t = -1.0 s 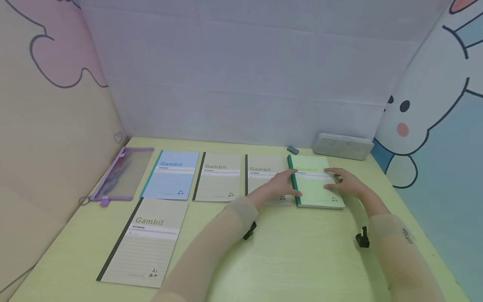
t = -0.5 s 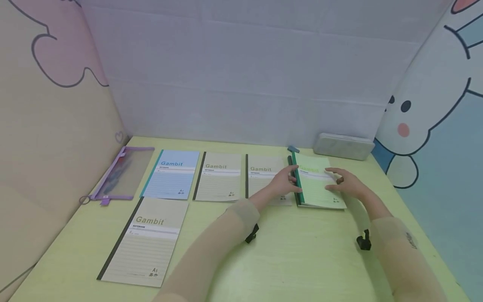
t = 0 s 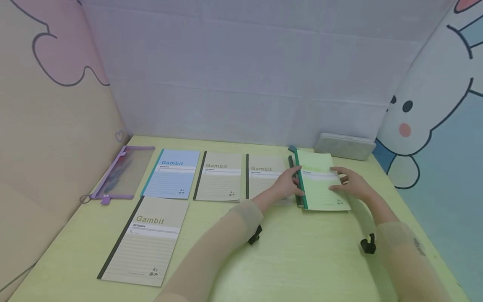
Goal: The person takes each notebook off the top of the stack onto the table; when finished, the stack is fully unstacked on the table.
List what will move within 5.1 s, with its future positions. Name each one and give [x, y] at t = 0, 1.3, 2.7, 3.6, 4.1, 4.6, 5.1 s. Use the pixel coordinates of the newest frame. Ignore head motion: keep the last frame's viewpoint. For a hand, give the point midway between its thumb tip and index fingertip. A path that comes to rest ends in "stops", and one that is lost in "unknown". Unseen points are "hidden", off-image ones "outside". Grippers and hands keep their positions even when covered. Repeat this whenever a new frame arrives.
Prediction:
green Gambit notebook: [322, 180] [311, 169] [243, 193] [210, 236] [209, 240] stops
left hand: [302, 179] [287, 167] [220, 179] [194, 218] [193, 224] [196, 215] [223, 186]
right hand: [328, 177] [322, 159] [265, 189] [231, 225] [229, 230] [234, 223] [269, 190]

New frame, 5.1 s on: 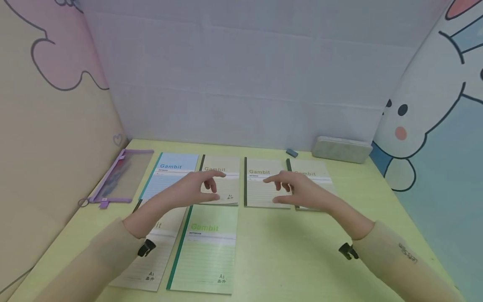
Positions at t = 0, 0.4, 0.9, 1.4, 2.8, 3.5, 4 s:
beige Gambit notebook: [313, 184] [313, 184] [313, 184] [314, 184] [317, 173] [310, 164] [301, 172]
left hand: [221, 188] [254, 171] [284, 173] [295, 184] [298, 176] [287, 163] [275, 163]
right hand: [267, 192] [303, 170] [322, 169] [325, 181] [332, 168] [324, 158] [318, 163]

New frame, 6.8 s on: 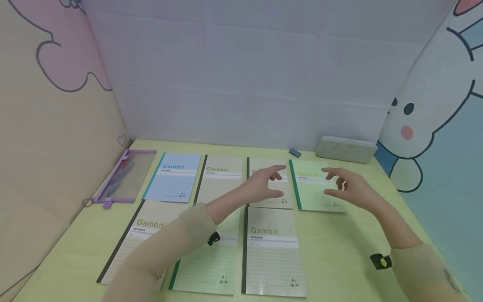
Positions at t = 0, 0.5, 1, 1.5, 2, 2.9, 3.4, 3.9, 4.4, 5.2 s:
green Gambit notebook: [316, 185] [316, 185] [316, 185] [317, 186] [318, 185] [324, 182] [331, 177] [338, 186] [345, 209] [338, 248]
left hand: [284, 180] [295, 179] [299, 186] [301, 188] [301, 182] [305, 178] [312, 174] [316, 179] [315, 197] [309, 234]
right hand: [322, 181] [329, 175] [329, 181] [327, 183] [331, 179] [337, 172] [344, 169] [351, 173] [360, 191] [349, 224]

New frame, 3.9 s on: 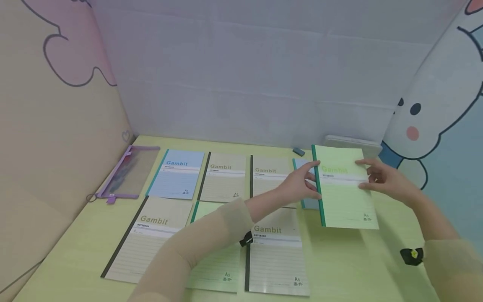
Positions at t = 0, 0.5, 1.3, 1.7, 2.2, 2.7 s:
green Gambit notebook: [343, 186] [350, 210] [342, 248] [341, 253] stops
left hand: [320, 178] [319, 197] [313, 234] [311, 238] [310, 233] [281, 210]
right hand: [356, 174] [365, 191] [353, 224] [352, 231] [347, 228] [356, 194]

